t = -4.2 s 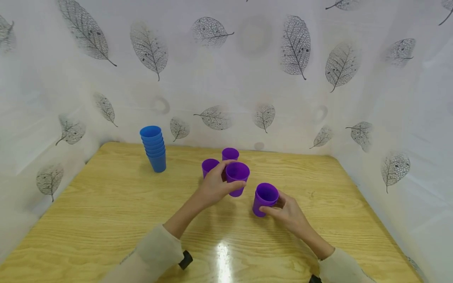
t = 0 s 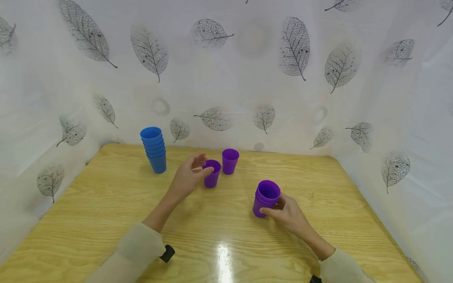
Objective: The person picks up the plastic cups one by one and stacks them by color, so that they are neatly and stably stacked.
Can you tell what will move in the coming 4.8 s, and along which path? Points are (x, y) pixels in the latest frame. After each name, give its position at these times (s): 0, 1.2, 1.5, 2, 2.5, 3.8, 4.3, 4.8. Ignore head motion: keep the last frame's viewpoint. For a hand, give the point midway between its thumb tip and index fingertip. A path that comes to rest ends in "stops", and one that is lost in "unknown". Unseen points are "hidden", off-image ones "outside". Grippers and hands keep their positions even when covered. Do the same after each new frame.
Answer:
purple plastic cup: (212, 174) (212, 173) (212, 173) (211, 172) (210, 172) (243, 172) (258, 172) (270, 176)
left hand: (209, 162) (211, 168) (212, 167) (213, 166) (212, 166) (249, 168) (265, 168) (277, 172)

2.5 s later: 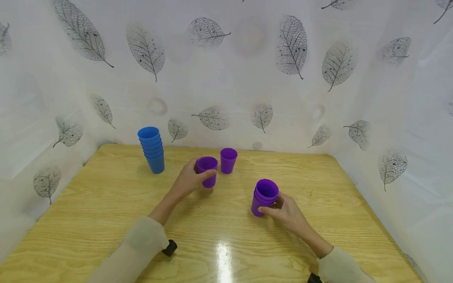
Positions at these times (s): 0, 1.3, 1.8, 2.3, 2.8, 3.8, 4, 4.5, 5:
purple plastic cup: (207, 171) (241, 171) (256, 171) (268, 175) (269, 180) (267, 190) stops
left hand: (210, 165) (247, 167) (263, 167) (275, 171) (275, 176) (261, 175) (256, 174) (238, 170) (223, 164)

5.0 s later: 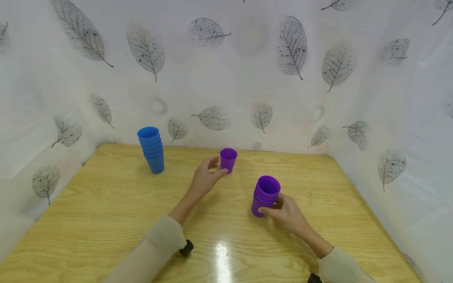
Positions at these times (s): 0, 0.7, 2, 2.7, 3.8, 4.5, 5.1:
purple plastic cup: (228, 160) (228, 160) (228, 161) (225, 165) (231, 173) (242, 169) (255, 161)
left hand: (223, 164) (220, 159) (229, 155) (226, 158) (234, 166) (246, 161) (260, 153)

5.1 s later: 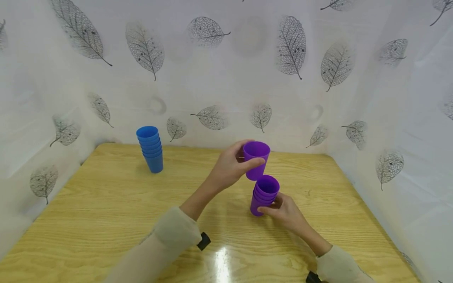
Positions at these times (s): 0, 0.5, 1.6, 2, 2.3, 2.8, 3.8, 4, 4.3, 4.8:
stack of purple plastic cups: (260, 204) (260, 205) (260, 205) (260, 205) (260, 205) (260, 205) (256, 193) (255, 188) (254, 182) (252, 175)
purple plastic cup: (263, 198) (264, 198) (264, 199) (264, 199) (264, 199) (263, 199) (259, 186) (258, 181) (257, 174) (255, 167)
purple plastic cup: (266, 189) (266, 191) (265, 194) (265, 195) (265, 195) (265, 194) (260, 182) (259, 177) (258, 170) (256, 163)
purple plastic cup: (256, 160) (269, 165) (270, 175) (269, 178) (269, 179) (268, 185) (263, 174) (262, 168) (261, 161) (259, 154)
left hand: (259, 152) (275, 158) (275, 171) (274, 172) (274, 174) (263, 171) (205, 167) (201, 165) (199, 164) (194, 162)
right hand: (259, 203) (259, 202) (260, 203) (260, 203) (259, 203) (259, 202) (256, 193) (255, 187) (253, 180) (251, 173)

